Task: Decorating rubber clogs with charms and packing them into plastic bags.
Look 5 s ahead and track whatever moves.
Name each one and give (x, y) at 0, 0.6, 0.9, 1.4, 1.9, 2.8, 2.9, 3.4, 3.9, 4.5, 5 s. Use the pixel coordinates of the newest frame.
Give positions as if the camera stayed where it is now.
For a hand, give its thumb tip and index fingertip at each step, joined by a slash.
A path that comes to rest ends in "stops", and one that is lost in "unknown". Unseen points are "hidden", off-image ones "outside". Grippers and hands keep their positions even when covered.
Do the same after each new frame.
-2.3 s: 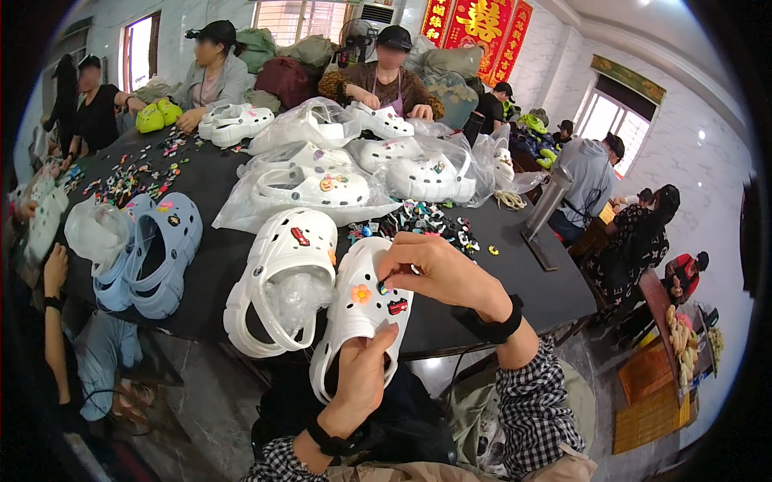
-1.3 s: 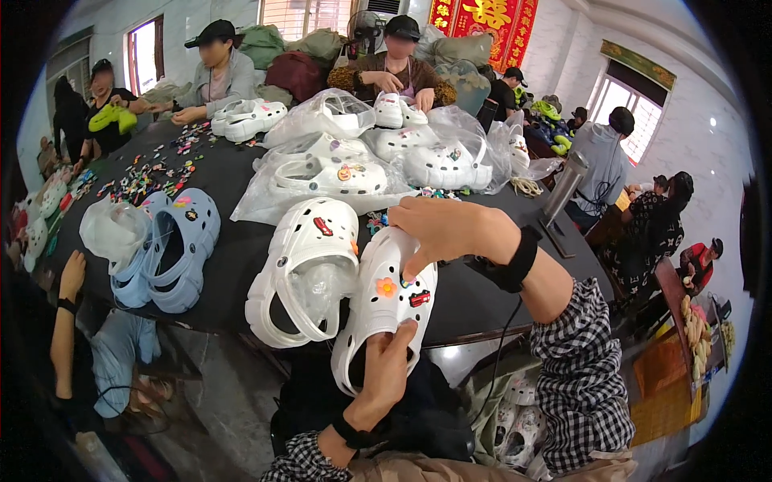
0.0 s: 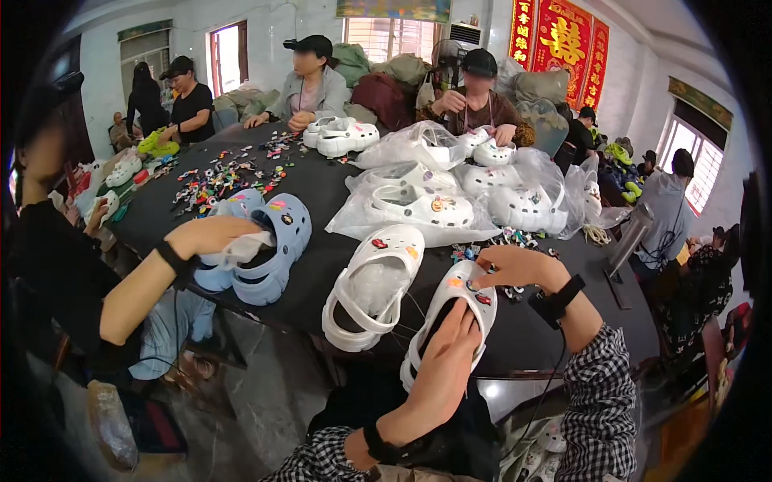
white clog with red car and flower charms: (454, 321) (452, 340) stops
white clog with red car and flower charms: (375, 284) (370, 274) (374, 271) (377, 274) (371, 269) (372, 258) (370, 264) (373, 307) (378, 313) stops
round pink charm: hidden (461, 256) (452, 260) (439, 266) (441, 266) (440, 270) (446, 267) (443, 269) (421, 282) (422, 292) (422, 285)
left hand: (477, 333)/(472, 300) (382, 269)/(384, 247) (372, 275)/(379, 260) (367, 262)/(381, 255) (380, 229)/(389, 226) (394, 236)/(394, 226) (394, 247)/(396, 236) (392, 308)/(390, 287) (402, 315)/(399, 290) (402, 315)/(402, 295) (407, 319)/(409, 300)
right hand: (473, 286)/(482, 269) (479, 258)/(469, 246) (456, 266)/(447, 252) (439, 275)/(439, 260) (442, 273)/(443, 260) (443, 273)/(445, 263) (445, 272)/(447, 262) (441, 278)/(441, 265) (426, 286)/(418, 277) stops

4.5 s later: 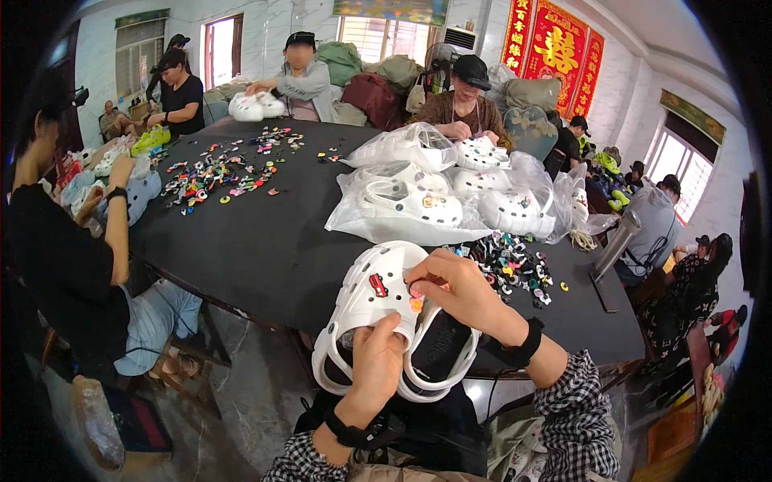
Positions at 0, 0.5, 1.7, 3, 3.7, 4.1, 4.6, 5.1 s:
white clog with red car and flower charms: (443, 343) (443, 343) (443, 343) (443, 343) (443, 343) (462, 320) (462, 322) (455, 326)
round pink charm: (416, 290) (417, 284) (415, 289) (414, 290) (404, 278) (397, 275) (403, 268) (380, 259)
left hand: (396, 313)/(396, 293) (401, 317)/(402, 299) (403, 322)/(403, 306) (405, 318)/(401, 299) (376, 296)/(394, 284) (379, 316)/(390, 297) (388, 404)/(387, 347) (356, 385)/(349, 336)
right hand: (421, 286)/(413, 279) (420, 281)/(417, 275) (416, 282)/(406, 247) (412, 289)/(403, 241) (430, 340)/(415, 318) (415, 348)/(402, 327) (413, 337)/(403, 312) (443, 328)/(449, 289)

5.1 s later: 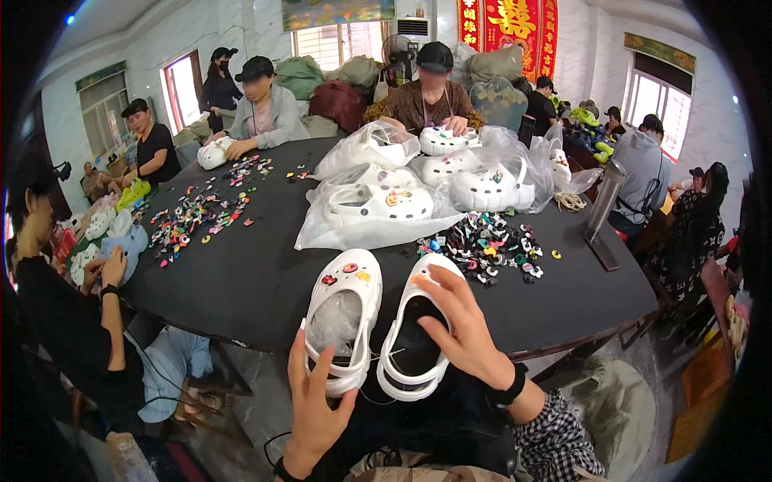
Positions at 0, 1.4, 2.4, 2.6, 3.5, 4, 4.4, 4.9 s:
white clog with red car and flower charms: (420, 325) (301, 313) (221, 261) (215, 269) stops
white clog with red car and flower charms: (343, 319) (250, 296) (181, 276) (175, 281) stops
clear plastic bag: (374, 208) (374, 208) (374, 208) (374, 208) (382, 224) (393, 270) (396, 271) (370, 288)
white clog with colorful charms: (373, 182) (373, 182) (373, 182) (373, 182) (372, 200) (354, 248) (353, 248) (320, 281)
white clog with colorful charms: (381, 205) (381, 205) (381, 205) (381, 205) (393, 222) (406, 264) (410, 265) (382, 276)
left hand: (349, 394)/(327, 349) (244, 338)/(241, 348) (252, 266)/(242, 242) (295, 233)/(283, 216) (334, 263)/(332, 282) (408, 363)/(402, 367) (302, 315)/(294, 283) (284, 384)/(288, 362)
right hand: (420, 325)/(416, 285) (345, 387)/(350, 330) (479, 318)/(486, 292) (475, 318)/(484, 294) (393, 305)/(389, 275) (427, 274)/(420, 255) (435, 277)/(425, 260) (408, 269)/(400, 250)

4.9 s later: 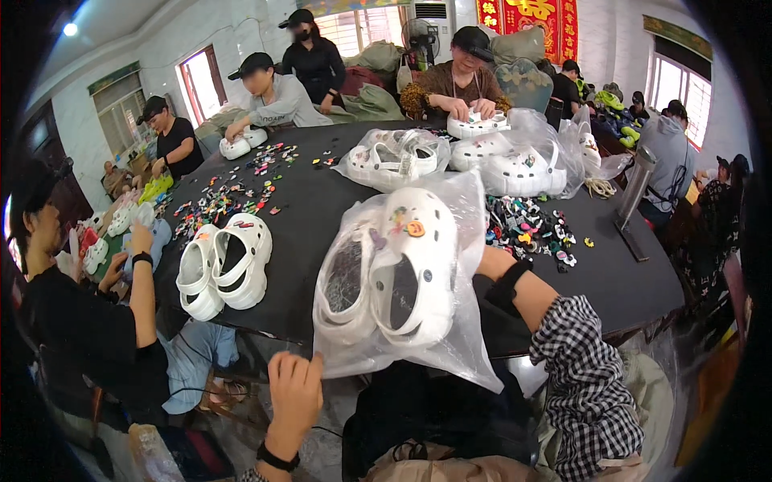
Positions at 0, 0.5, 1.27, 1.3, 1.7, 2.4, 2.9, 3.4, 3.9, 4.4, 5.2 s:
clear plastic bag: (402, 277) (402, 288) (393, 287) (392, 287) (406, 282) (404, 283) (365, 296) (366, 296) (370, 298) stops
white clog with colorful charms: (352, 271) (347, 290) (352, 283) (349, 283) (351, 286) (351, 286) (326, 279) stops
white clog with colorful charms: (415, 265) (427, 276) (414, 267) (412, 266) (413, 270) (413, 270) (387, 286) stops
left hand: (314, 376)/(318, 354) (356, 393)/(368, 357) (334, 395)/(329, 388) (326, 397)/(321, 393) (320, 396)/(316, 390) (309, 392)/(305, 390) (238, 347)/(236, 346) (241, 345)/(240, 344) (344, 401)/(345, 391) (371, 382)/(365, 361) (384, 359)/(367, 319)
right hand: (441, 257)/(433, 238) (461, 273)/(462, 245) (451, 330)/(440, 291) (448, 342)/(433, 309) (355, 407)/(332, 391) (370, 396)/(359, 386) (457, 384)/(460, 377) (450, 402)/(457, 396) (445, 410)/(456, 401) (435, 428)/(442, 421) (480, 369)/(477, 358)

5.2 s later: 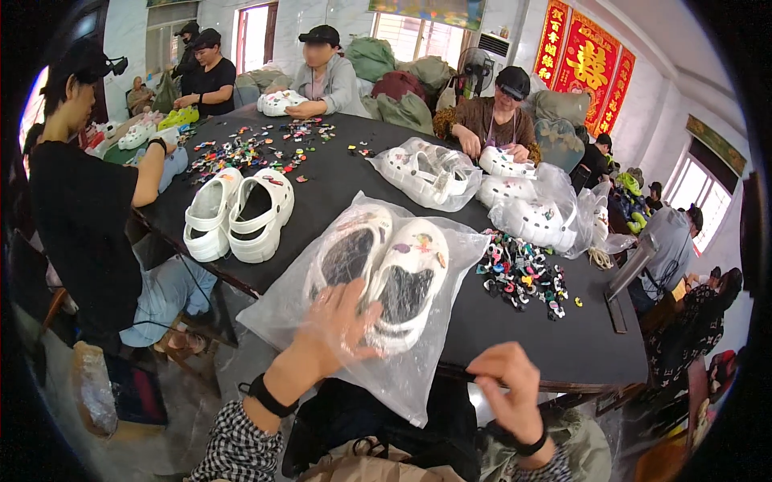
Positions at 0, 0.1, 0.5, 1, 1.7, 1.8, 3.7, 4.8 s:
clear plastic bag: (368, 295) (363, 291) (370, 285) (384, 266) (424, 270) (423, 268) (448, 323) (486, 266)
white clog with colorful charms: (344, 259) (335, 263) (329, 269) (338, 277) (353, 256) (350, 253) (406, 261) (406, 261)
white clog with colorful charms: (405, 283) (401, 283) (414, 302) (416, 310) (403, 306) (398, 301) hidden (429, 300)
left hand: (378, 351)/(373, 308) (368, 362)/(362, 326) (355, 383)/(357, 360) (353, 383)/(351, 373) (350, 401)/(325, 361) (346, 401)/(316, 356) (431, 335)/(457, 309) (376, 322)/(385, 298)
right hand: (472, 380)/(474, 368) (489, 332)/(488, 321) (414, 187)/(423, 167) (450, 165)/(452, 167) (496, 152)/(501, 151) (497, 153)/(500, 151) (429, 443)/(429, 419) (518, 310)/(516, 278)

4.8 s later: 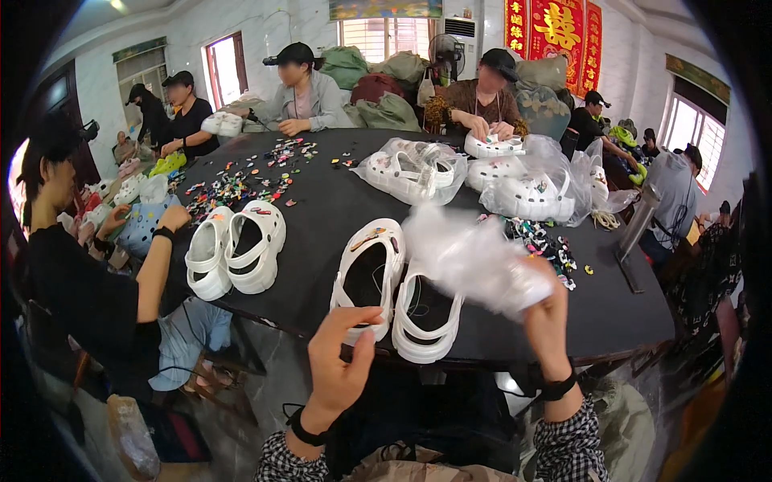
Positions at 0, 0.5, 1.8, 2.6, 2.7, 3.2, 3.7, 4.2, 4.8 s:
clear plastic bag: (474, 258) (395, 323) (358, 290) (331, 295) (330, 292) (356, 301) (366, 288) (359, 304) (319, 338)
white clog with colorful charms: (428, 307) (428, 307) (428, 307) (428, 307) (428, 307) (428, 307) (428, 307) (432, 292) (438, 308)
left hand: (371, 334)/(374, 310) (397, 355)/(351, 301) (347, 314)/(364, 287) (372, 281)/(372, 269) (374, 279)/(371, 270) (355, 291)/(358, 265) (366, 276)/(363, 254) (403, 286)/(377, 260) (394, 334)/(382, 307)
right hand: (517, 296)/(506, 264) (413, 359)/(386, 314) (374, 253)/(378, 253) (386, 257)/(388, 254) (386, 259)/(387, 256) (383, 264)/(388, 260) (389, 246)/(387, 236) (445, 301)/(469, 262) (445, 368)/(476, 307)

